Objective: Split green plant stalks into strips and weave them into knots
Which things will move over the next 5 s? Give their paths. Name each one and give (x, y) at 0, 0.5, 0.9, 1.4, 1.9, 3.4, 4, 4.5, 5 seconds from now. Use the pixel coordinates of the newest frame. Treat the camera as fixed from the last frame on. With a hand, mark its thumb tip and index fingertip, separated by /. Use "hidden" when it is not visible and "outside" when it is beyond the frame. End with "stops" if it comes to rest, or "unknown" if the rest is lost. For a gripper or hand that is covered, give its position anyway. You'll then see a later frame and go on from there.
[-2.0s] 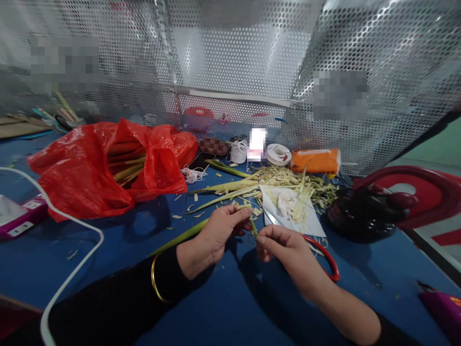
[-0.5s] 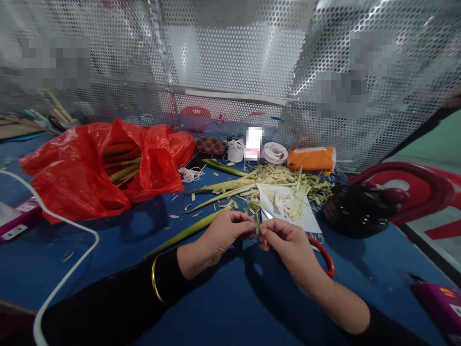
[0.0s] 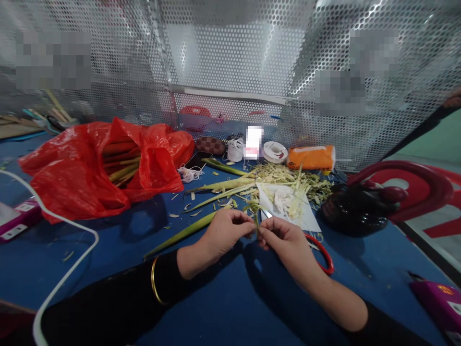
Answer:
left hand: (256, 228)/(256, 228) (256, 228)/(256, 231) (260, 228)/(255, 230) (268, 228)/(261, 238) (266, 222)/(255, 226) (264, 222)/(259, 231) (264, 226)/(255, 228) (261, 225)/(256, 230) (268, 229)/(256, 230)
right hand: (256, 228)/(260, 235) (256, 228)/(259, 235) (255, 229)/(258, 238) (258, 232)/(261, 235) (263, 222)/(263, 227) (262, 221)/(265, 231) (259, 227)/(264, 232) stops

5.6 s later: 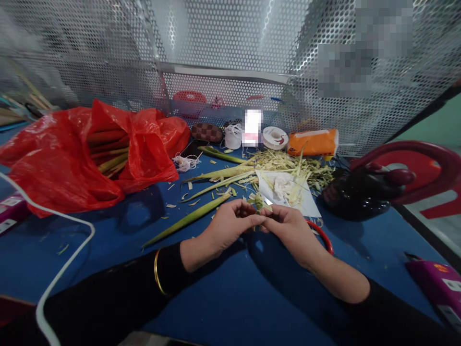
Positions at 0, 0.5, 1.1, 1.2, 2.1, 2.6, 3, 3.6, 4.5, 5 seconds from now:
small woven green plant knot: (257, 207) (257, 209) (258, 208) (258, 208) (250, 207) (248, 206) (248, 205) (246, 204) (246, 204) (260, 213)
left hand: (267, 218)/(255, 215) (267, 215)/(259, 224) (264, 214)/(256, 219) (263, 214)/(258, 214) (258, 211)/(249, 215) (258, 210)/(249, 217) (258, 211)/(248, 218) (257, 211)/(249, 216) (256, 209)/(248, 215) (257, 223)/(256, 227)

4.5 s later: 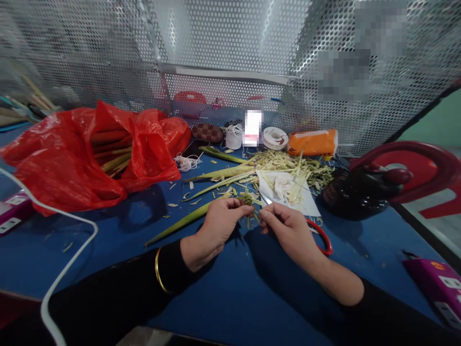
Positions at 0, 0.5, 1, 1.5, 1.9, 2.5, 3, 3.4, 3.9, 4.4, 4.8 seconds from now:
small woven green plant knot: (247, 203) (261, 212) (263, 214) (265, 211) (264, 209) (261, 211) (254, 204) (252, 205) (259, 208) (264, 208) (268, 200)
left hand: (257, 208)/(249, 214) (258, 222)/(257, 225) (273, 228)/(262, 226) (270, 224)/(263, 227) (275, 222)/(264, 225) (261, 222)/(260, 231) (265, 211)/(258, 216) (262, 212)/(257, 216) (264, 216)/(257, 226) (261, 219)/(260, 224) (260, 208)/(254, 199)
right hand: (260, 210)/(263, 223) (256, 216)/(261, 219) (262, 213)/(265, 218) (263, 209)/(268, 220) (263, 209)/(264, 215) (260, 210)/(267, 225) (247, 224)/(255, 229) (256, 221)/(261, 231) (261, 213)/(266, 216) (265, 212)/(270, 217) (269, 203)/(272, 204)

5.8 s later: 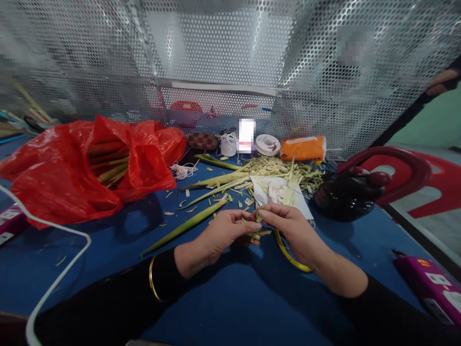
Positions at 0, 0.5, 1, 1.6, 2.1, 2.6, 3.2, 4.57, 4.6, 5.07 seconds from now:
small woven green plant knot: (258, 223) (257, 221) (255, 221) (256, 217) (252, 223) (251, 222) (251, 220) (248, 215) stops
left hand: (268, 227)/(260, 225) (263, 227)/(255, 225) (260, 224)/(255, 226) (258, 222)/(251, 221) (259, 227)/(250, 228) (260, 223)/(254, 229) (256, 222)/(253, 225) (249, 205)/(244, 209) (249, 206)/(243, 208) (243, 196)/(242, 205)
right hand: (258, 211)/(259, 219) (257, 213)/(258, 219) (254, 214)/(256, 221) (265, 201)/(262, 216) (253, 216)/(258, 225) (255, 216)/(259, 224) (254, 215)/(258, 222) (252, 219)/(251, 227) (252, 219)/(250, 229) (249, 224)/(252, 230)

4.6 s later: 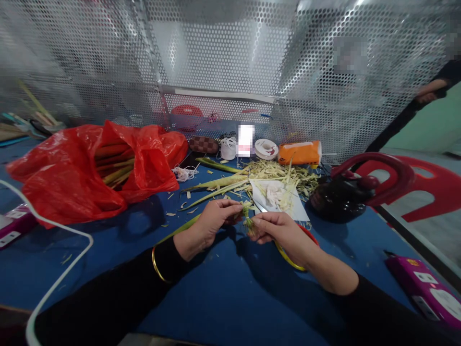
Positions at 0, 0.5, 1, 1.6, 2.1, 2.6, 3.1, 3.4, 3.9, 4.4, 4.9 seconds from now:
small woven green plant knot: (247, 215) (247, 212) (271, 193) hidden hidden hidden hidden hidden hidden hidden hidden
left hand: (248, 207)/(243, 210) (242, 197)/(242, 206) (244, 205)/(245, 211) (244, 213)/(246, 212) (235, 192)/(234, 204) (205, 190)/(209, 188) (199, 197)/(203, 200) (201, 195)/(205, 197) (214, 182)/(214, 179) (223, 171)/(219, 165) (207, 164)/(213, 164)
right hand: (251, 219)/(249, 229) (248, 224)/(251, 230) (268, 194)/(273, 196) (272, 166)/(270, 166) (249, 248)/(243, 245) (251, 252)/(242, 248) (252, 253)/(242, 249) (252, 253)/(242, 249) (251, 253)/(241, 250) (252, 255)/(242, 251) (252, 244)/(245, 243)

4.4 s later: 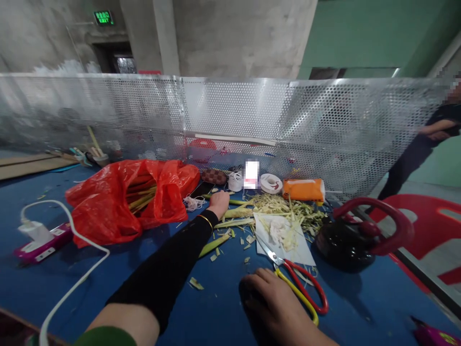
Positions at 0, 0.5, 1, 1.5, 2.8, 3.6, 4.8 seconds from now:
thick green plant stalk: (232, 201) (232, 200) (243, 249) (249, 234) (263, 268) (265, 268) (257, 270)
left hand: (231, 203)/(227, 196) (216, 198)/(221, 198) (230, 232)/(242, 233) (245, 236)/(249, 224) (261, 263)/(259, 274) (256, 269)/(258, 281) (260, 263)/(258, 272)
right hand: (253, 300)/(243, 293) (253, 285)/(246, 283) (249, 265)/(247, 271) (258, 258)/(259, 263) (274, 266)/(279, 265) (280, 267)/(283, 254) (276, 269)/(287, 277)

